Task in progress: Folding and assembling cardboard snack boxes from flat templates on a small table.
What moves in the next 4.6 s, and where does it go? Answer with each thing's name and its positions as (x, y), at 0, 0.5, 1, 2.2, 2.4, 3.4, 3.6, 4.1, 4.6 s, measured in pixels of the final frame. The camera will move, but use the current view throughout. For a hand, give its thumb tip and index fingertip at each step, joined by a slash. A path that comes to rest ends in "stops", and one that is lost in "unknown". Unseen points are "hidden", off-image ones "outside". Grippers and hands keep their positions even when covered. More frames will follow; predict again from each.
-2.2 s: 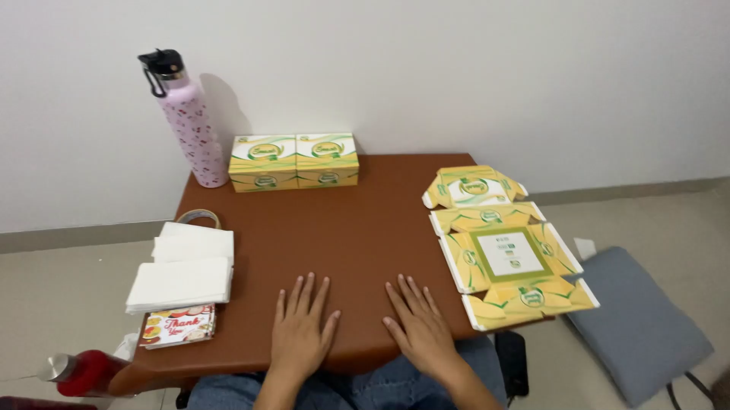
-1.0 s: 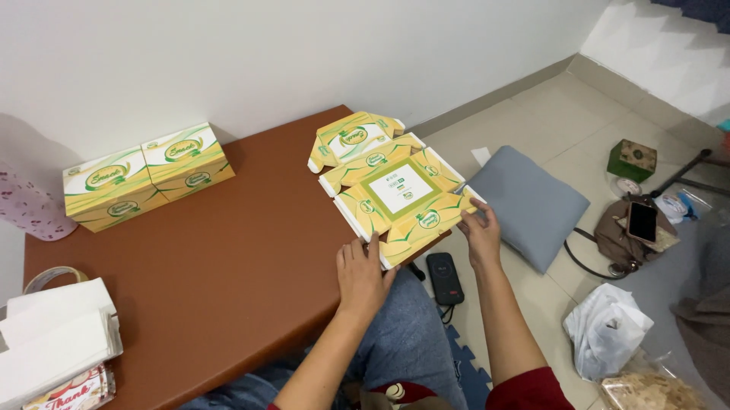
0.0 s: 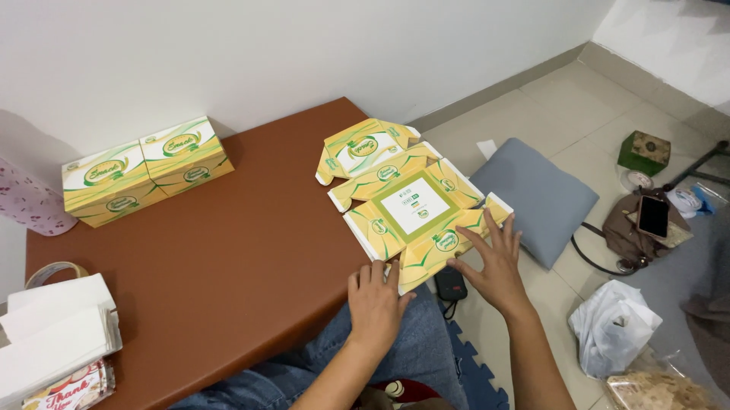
yellow and green snack box template: (407, 200) (407, 201) (404, 197) (214, 287) (235, 283) (226, 254) (224, 252) (225, 260) (226, 261)
stack of flat snack box templates: (407, 204) (407, 204) (409, 207) (390, 217) stops
left hand: (411, 294)/(393, 260) (413, 293)/(395, 264) (404, 267)/(408, 253) (283, 388)/(257, 357) (254, 383)/(245, 360) (219, 317)/(211, 289) (209, 315)/(211, 300) (181, 335)/(158, 293) (218, 323)/(193, 295)
right hand: (446, 264)/(458, 230) (433, 284)/(428, 257) (447, 256)/(432, 243) (322, 307)/(343, 265) (331, 300)/(338, 290) (302, 269)/(287, 253) (293, 280)/(286, 257) (194, 369)/(191, 315) (297, 298)/(301, 258)

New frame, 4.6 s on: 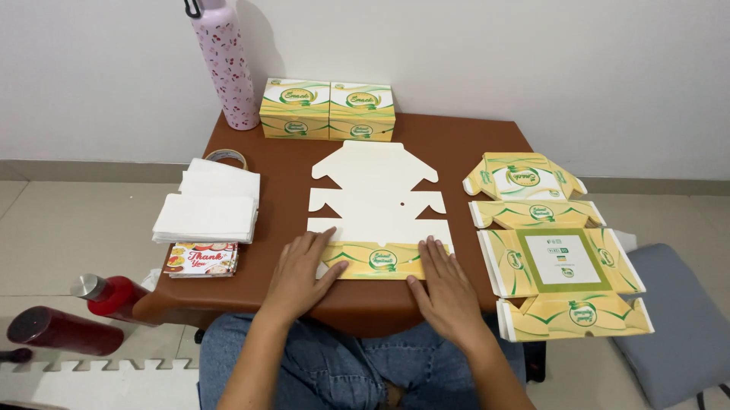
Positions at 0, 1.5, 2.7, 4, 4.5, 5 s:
yellow and green snack box template: (378, 214) (376, 239) (376, 234) (374, 244) stops
left hand: (344, 262)/(332, 229) (325, 257)/(300, 236) (333, 267)/(331, 251) (365, 243)/(351, 221) stops
right hand: (411, 276)/(426, 243) (421, 253)/(424, 227) (425, 246)/(432, 224) (401, 234)/(416, 216) (403, 237)/(417, 218) (423, 269)/(428, 246)

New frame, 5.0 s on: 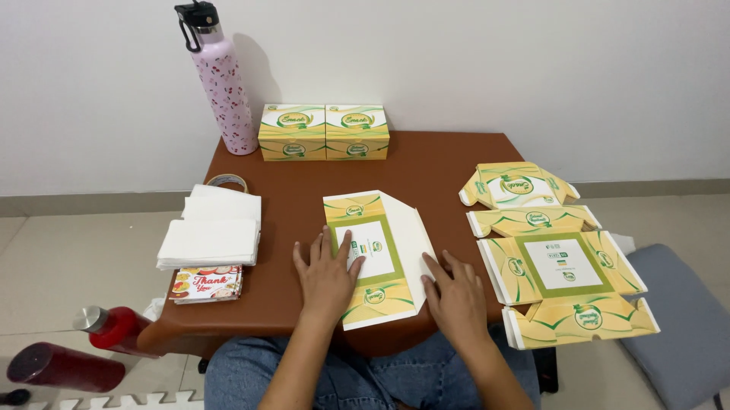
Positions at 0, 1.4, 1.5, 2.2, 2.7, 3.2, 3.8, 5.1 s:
yellow and green snack box template: (375, 257) (382, 259) (385, 258) (355, 264) (361, 267) (352, 264) (354, 261) (369, 235)
left hand: (362, 258)/(346, 234) (326, 290)/(303, 249) (341, 281)/(314, 250) (349, 300)/(350, 262) (349, 295)/(349, 271) (348, 293)/(346, 266) (348, 285)/(324, 240) (381, 297)/(366, 256)
right hand: (424, 281)/(428, 257) (455, 258)/(470, 240) (457, 257)/(479, 228) (357, 287)/(364, 252) (352, 208)/(363, 184) (361, 287)/(376, 240) (402, 275)/(399, 261) (400, 234)/(401, 231)

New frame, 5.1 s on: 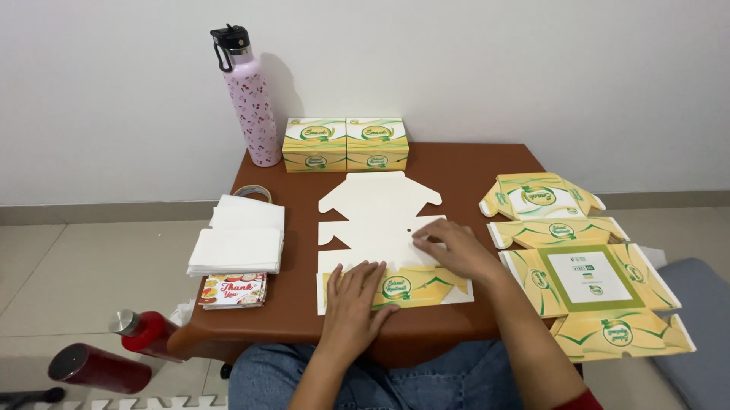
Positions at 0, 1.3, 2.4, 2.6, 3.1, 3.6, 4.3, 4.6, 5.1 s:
yellow and green snack box template: (386, 244) (395, 257) (388, 256) (385, 257) (384, 255) stops
left hand: (398, 305)/(383, 265) (407, 319)/(395, 278) (423, 317)/(402, 270) (424, 317)/(407, 262) (424, 317)/(411, 283) (422, 315)/(409, 283) stops
right hand: (417, 243)/(417, 240) (431, 366)/(426, 332) (438, 330)/(442, 297) (443, 332)/(435, 304) (438, 268)/(424, 251) (424, 257)/(435, 240) (424, 257)/(422, 233) (424, 249)/(415, 226) (417, 218)/(431, 213)

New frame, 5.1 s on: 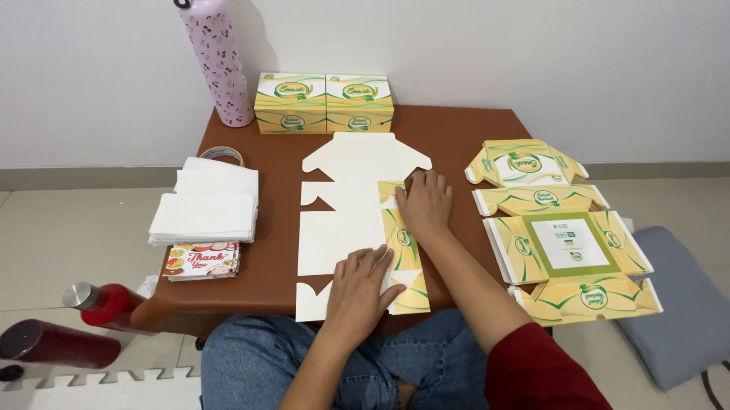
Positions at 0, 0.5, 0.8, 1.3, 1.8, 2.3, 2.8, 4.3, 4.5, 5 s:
left hand: (404, 287)/(387, 251) (404, 287)/(387, 251) (405, 286)/(388, 251) (405, 284)/(388, 251) (406, 288)/(389, 256) (360, 332)/(339, 283) (354, 328)/(349, 296) (355, 315)/(329, 303) (357, 317)/(331, 304) (364, 316)/(305, 279)
right hand: (400, 189)/(414, 184) (401, 191)/(397, 169) (388, 168)/(392, 153) (374, 165)/(389, 145) (395, 248)/(400, 213) (403, 311)/(403, 269) (400, 312)/(402, 268) (420, 328)/(374, 298) (406, 327)/(375, 296) (412, 319)/(382, 291)

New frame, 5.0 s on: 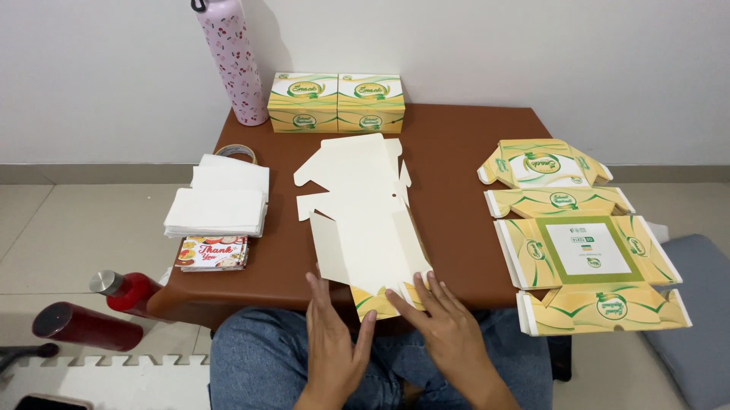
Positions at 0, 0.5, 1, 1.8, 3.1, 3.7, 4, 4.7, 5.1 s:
yellow and green snack box template: (365, 228) (371, 228) (370, 230) (370, 231) (373, 232) (375, 232) (376, 233) (381, 231) (384, 234)
left hand: (371, 315)/(313, 276) (376, 308)/(362, 269) (371, 283)/(362, 247) (363, 253)/(341, 215) (351, 217)/(342, 191) (351, 221)/(331, 175) (371, 212)/(339, 183) (352, 175)/(332, 162) (334, 225)/(302, 218)
right hand: (420, 321)/(390, 291) (411, 321)/(420, 277) (380, 342)/(385, 277) (381, 344)/(383, 280) (382, 345)/(383, 281) (384, 346)/(383, 280) (385, 345)/(385, 281) (425, 311)/(413, 273) (505, 260)/(478, 232)

